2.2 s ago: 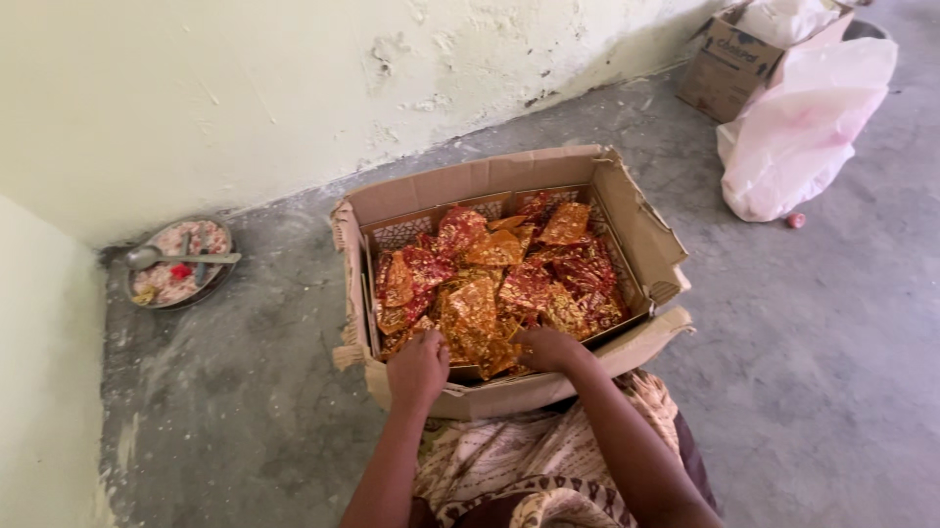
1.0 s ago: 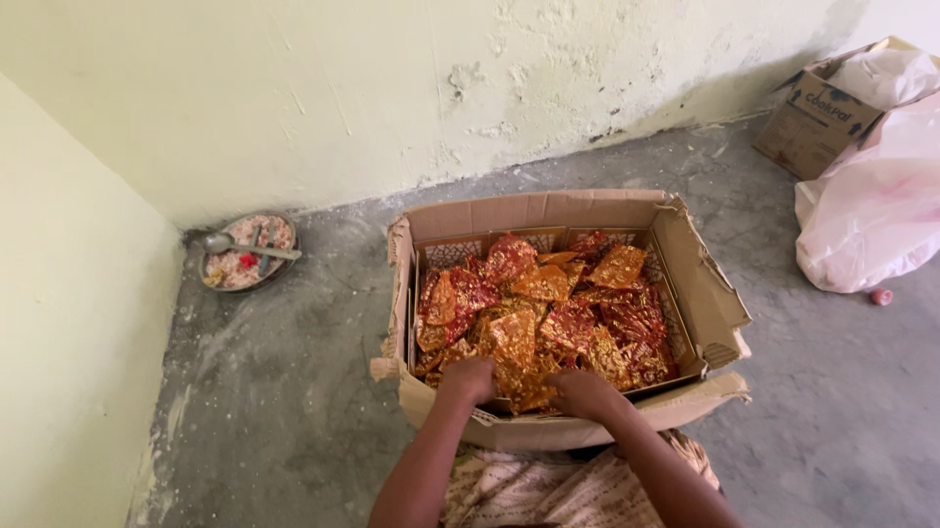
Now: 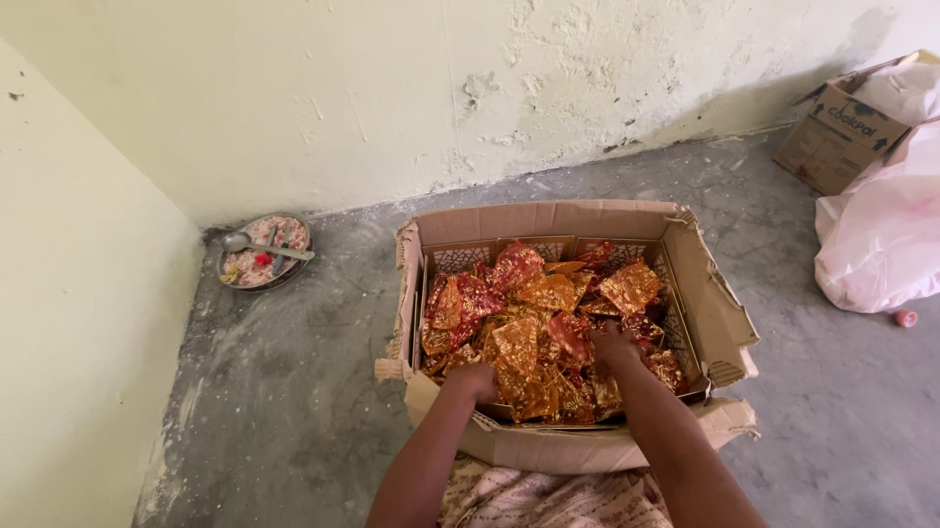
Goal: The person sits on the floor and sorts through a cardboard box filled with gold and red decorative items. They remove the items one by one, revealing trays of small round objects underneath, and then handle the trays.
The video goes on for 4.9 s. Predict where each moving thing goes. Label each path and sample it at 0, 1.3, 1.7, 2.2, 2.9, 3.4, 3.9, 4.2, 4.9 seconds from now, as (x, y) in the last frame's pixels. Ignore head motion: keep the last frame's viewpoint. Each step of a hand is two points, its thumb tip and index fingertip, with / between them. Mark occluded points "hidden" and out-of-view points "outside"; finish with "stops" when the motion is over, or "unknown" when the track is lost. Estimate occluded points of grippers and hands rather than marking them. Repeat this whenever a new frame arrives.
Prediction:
bunch of red and gold pouches: (617, 359) (567, 359) (557, 328) (624, 330) (616, 323) (892, 413) (792, 487) stops
left hand: (490, 398)/(488, 389) (496, 401)/(494, 385) (501, 399)/(498, 387) (503, 401)/(497, 389) (500, 397)/(496, 388) (511, 394)/(506, 380) (516, 392)/(509, 379) (512, 395)/(507, 380) (507, 395)/(504, 385)
right hand: (599, 379)/(590, 330) (551, 407)/(525, 393) (566, 349)/(566, 337) (617, 361)/(603, 317) (604, 324)/(599, 315) (906, 435)/(919, 426) (793, 459)/(821, 440) (711, 341)/(719, 321) (628, 370)/(639, 333)

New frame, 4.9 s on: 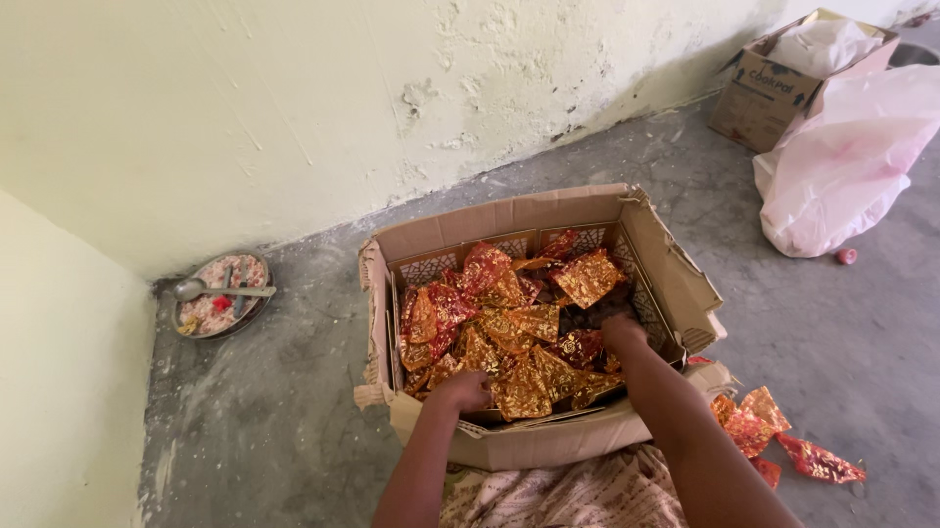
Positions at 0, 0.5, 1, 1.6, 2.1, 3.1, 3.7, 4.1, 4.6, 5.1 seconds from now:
bunch of orange and gold pouches: (566, 364) (580, 354) (543, 378) (577, 341) (615, 353) (753, 421) stops
small bunch of gold and red pouches: (586, 276) (586, 276) (586, 276) (586, 276) (586, 276) (586, 276) (583, 269) (539, 254) (563, 246) (807, 323)
right hand: (603, 352)/(607, 314) (591, 366)/(583, 332) (546, 386)/(514, 379) (564, 343)/(551, 335) (614, 352)/(609, 342) (760, 368)/(785, 349) (580, 301)/(563, 278) (521, 263)/(537, 240) (551, 243)/(559, 239) (792, 306)/(798, 283)

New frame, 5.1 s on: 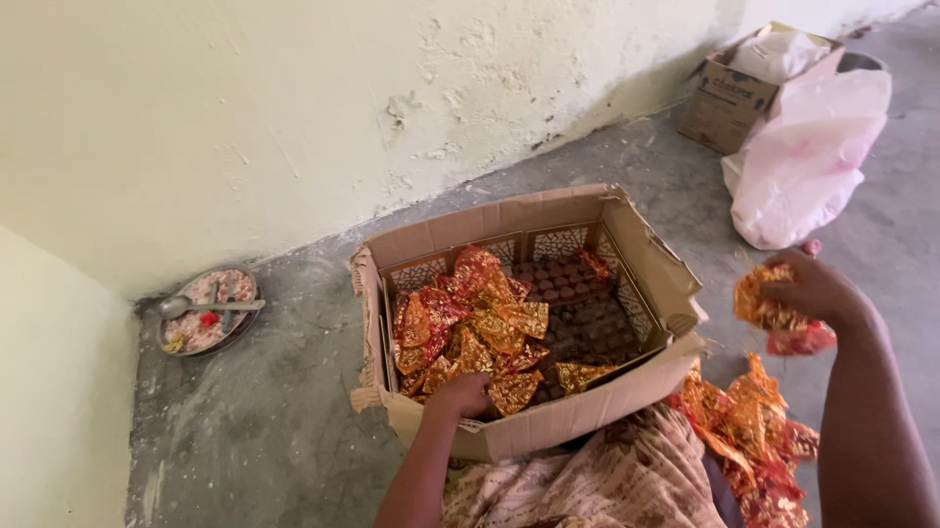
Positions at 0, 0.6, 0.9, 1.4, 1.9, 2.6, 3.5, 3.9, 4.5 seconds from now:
bunch of red and orange pouches: (467, 305) (467, 305) (467, 305) (449, 294) (476, 324) (754, 399) hidden hidden hidden
large bunch of gold and red pouches: hidden hidden hidden hidden hidden (480, 333) (453, 325) (456, 330) (505, 367)
left hand: (490, 401)/(487, 388) (487, 398)/(483, 387) (474, 392)/(472, 390) (474, 388)/(466, 389) (483, 399)/(474, 393) (490, 397)/(484, 388) (483, 392)/(479, 387) (482, 395)/(476, 392) (488, 396)/(483, 386)
right hand: (761, 290)/(765, 269) (618, 277)/(621, 264) (581, 290)/(583, 282) (465, 286)/(466, 258) (480, 369)/(467, 359) (780, 372)/(765, 336) (444, 314)/(442, 264) (445, 339)/(437, 311) (523, 383)/(489, 368)

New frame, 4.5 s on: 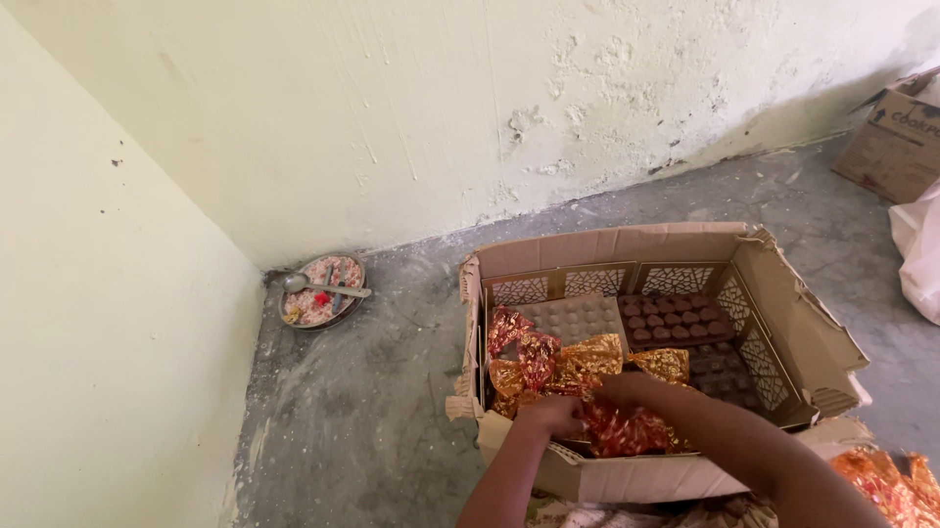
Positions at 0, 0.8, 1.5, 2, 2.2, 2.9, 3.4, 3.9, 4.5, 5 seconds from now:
large bunch of gold and red pouches: (609, 403) (605, 382) (622, 378) (693, 322) outside (926, 497) (926, 497) (926, 497) (926, 497) hidden
bunch of gold and red pouches: hidden hidden hidden (703, 417) (703, 417) (703, 417) (692, 431) (699, 438) (604, 397) (591, 400)
right hand: (622, 423)/(586, 398) (601, 405)/(586, 391) (628, 418)/(594, 388) (725, 337)/(710, 318) outside (825, 375)/(833, 362) (683, 435)/(675, 421) (694, 457)/(691, 448) (612, 398)/(608, 384) (588, 398)/(573, 389)

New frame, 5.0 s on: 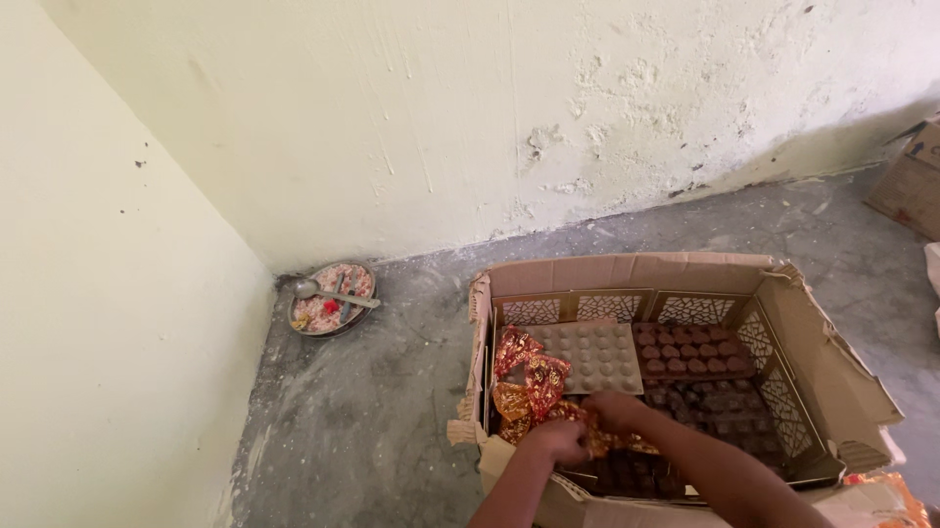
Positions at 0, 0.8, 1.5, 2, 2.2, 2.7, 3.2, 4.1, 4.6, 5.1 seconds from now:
bunch of gold and red pouches: (602, 430) (537, 388) (656, 455) (671, 383) (806, 371) outside outside hidden hidden hidden
orange pouch with gold pattern: (511, 399) (511, 399) (511, 399) (511, 399) (511, 399) (511, 399) (511, 399) (511, 399) (511, 399) (531, 404)
left hand: (590, 458)/(584, 444) (588, 459)/(578, 453) (587, 461)/(577, 449) (559, 437)/(553, 422) (565, 435)/(558, 424) (580, 446)/(565, 437) (576, 470)/(562, 454) (550, 461)/(540, 443) (542, 444)/(535, 423) (528, 391)/(530, 389)
right hand: (598, 428)/(583, 417) (524, 400)/(492, 385) (648, 448)/(616, 426) (661, 365)/(652, 342) (810, 372)/(844, 344) (919, 500)/outside (643, 447)/(644, 419) (642, 496)/(634, 457) stops

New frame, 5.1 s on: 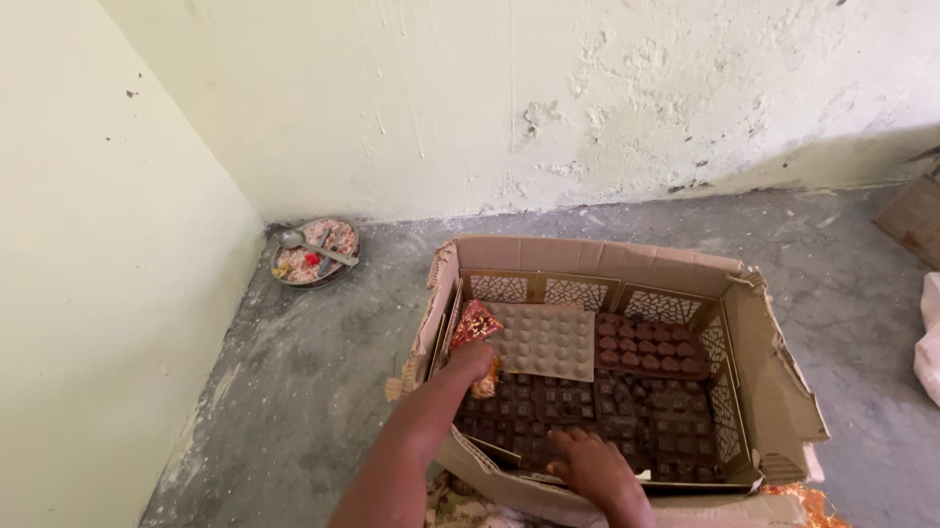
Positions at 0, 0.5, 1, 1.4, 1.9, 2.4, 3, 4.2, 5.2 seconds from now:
red pouch with gold pattern: (474, 323) (474, 323) (482, 323) (548, 364) (575, 413) (807, 464) hidden hidden hidden
orange pouch with gold pattern: (483, 377) (487, 379) (490, 379) (519, 421) (499, 425) (515, 430) (518, 440) (588, 428) (766, 480)
left hand: (480, 363)/(483, 361) (482, 361)/(483, 359) (484, 330)/(490, 329) (541, 388)/(547, 384) (549, 434)/(564, 393) (535, 385)/(538, 363) (552, 444)/(555, 429) (585, 413)/(578, 411) (547, 459)/(540, 442)
right hand: (552, 468)/(554, 435) (551, 454)/(555, 423) (553, 461)/(554, 428) (550, 440)/(573, 371) (593, 419)/(592, 405) (829, 487)/(837, 481) (665, 443)/(678, 436) (647, 428)/(668, 402) (801, 476)/(797, 480)

